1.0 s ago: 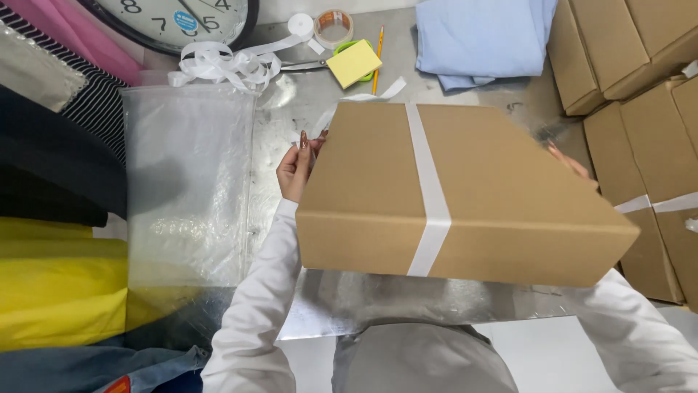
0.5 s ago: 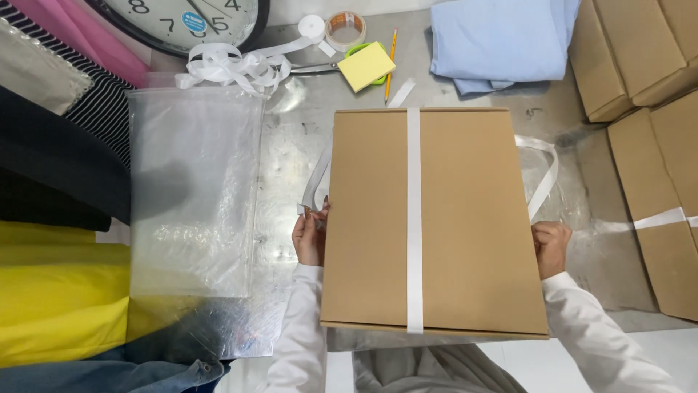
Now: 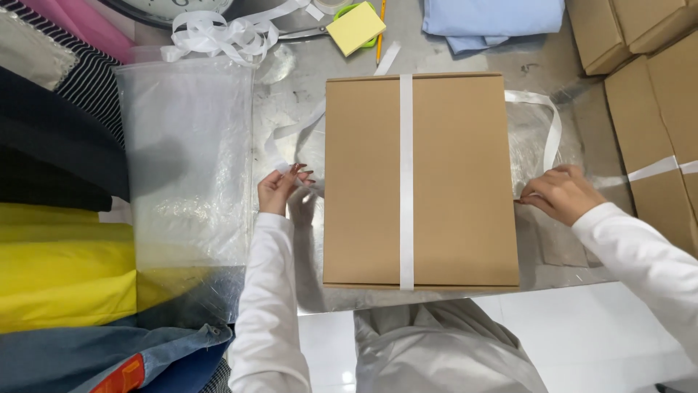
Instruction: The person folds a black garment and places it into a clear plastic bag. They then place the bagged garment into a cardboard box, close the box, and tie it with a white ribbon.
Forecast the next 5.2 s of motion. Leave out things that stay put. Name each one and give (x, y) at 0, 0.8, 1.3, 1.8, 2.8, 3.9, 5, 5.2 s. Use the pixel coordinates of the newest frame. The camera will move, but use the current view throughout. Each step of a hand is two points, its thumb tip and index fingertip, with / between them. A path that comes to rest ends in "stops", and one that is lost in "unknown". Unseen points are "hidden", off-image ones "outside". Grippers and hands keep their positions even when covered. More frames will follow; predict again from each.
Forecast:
white ribbon length: (407, 181) (401, 184) (404, 183) (404, 162) (411, 153) (406, 156) (408, 162) (406, 166)
left hand: (295, 169)/(299, 165) (362, 143)/(372, 91) (428, 144)/(429, 143) (425, 143)/(437, 154) (419, 138)/(427, 146) (409, 145)/(415, 153) (381, 93)/(373, 95) (383, 97)/(372, 98)
right hand: (524, 199)/(527, 198) (532, 91)/(512, 89) (342, 109)/(349, 117) (383, 117)/(372, 103) (521, 81)/(514, 76) (431, 135)/(439, 142) (431, 257)/(420, 263) (428, 281)/(415, 292)

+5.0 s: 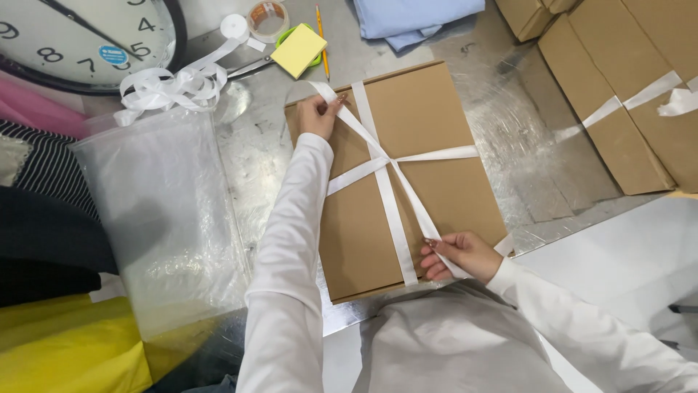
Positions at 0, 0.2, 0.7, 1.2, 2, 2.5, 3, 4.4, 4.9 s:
brown cardboard box: (397, 180) (400, 183) (391, 179) (391, 162) (399, 167) (396, 156) stops
left hand: (342, 102)/(336, 106) (345, 106)/(335, 109) (326, 125)/(317, 130) (317, 166)/(309, 174) (322, 164)/(313, 171) (291, 180)/(278, 181) (390, 162)/(375, 155) (389, 149)/(380, 145) (390, 145)/(381, 141)
right hand: (432, 244)/(423, 252) (434, 268)/(425, 282) (458, 245)/(448, 248) (478, 135)/(479, 134) (417, 193)/(427, 194) (416, 182)/(422, 184) (414, 179)/(420, 177) (459, 105)/(451, 98) (415, 173)/(419, 142)

